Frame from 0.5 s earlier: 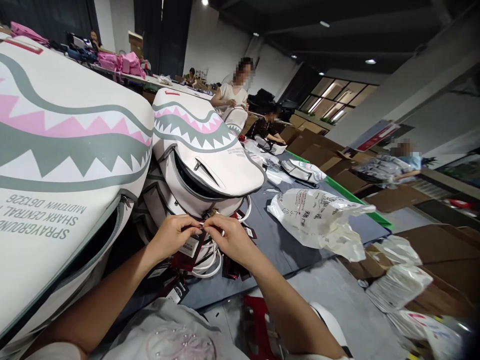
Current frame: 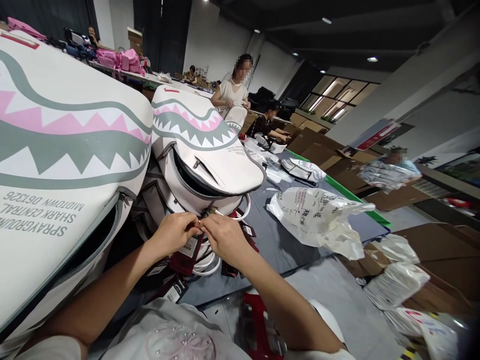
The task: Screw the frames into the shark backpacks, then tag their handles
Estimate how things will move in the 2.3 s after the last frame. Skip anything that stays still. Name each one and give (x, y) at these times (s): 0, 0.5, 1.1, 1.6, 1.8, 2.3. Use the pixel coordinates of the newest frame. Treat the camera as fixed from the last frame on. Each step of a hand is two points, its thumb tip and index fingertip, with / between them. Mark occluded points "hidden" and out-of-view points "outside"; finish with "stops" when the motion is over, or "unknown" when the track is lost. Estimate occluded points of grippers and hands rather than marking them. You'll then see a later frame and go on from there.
dark red hang tag with white barcode label: (187, 251) (192, 249) (201, 246) (201, 243) (204, 240) hidden
left hand: (197, 227)/(196, 230) (196, 227)/(194, 228) (197, 230)/(195, 228) (199, 231)/(200, 229) (199, 232)/(204, 236) (197, 234)/(201, 233)

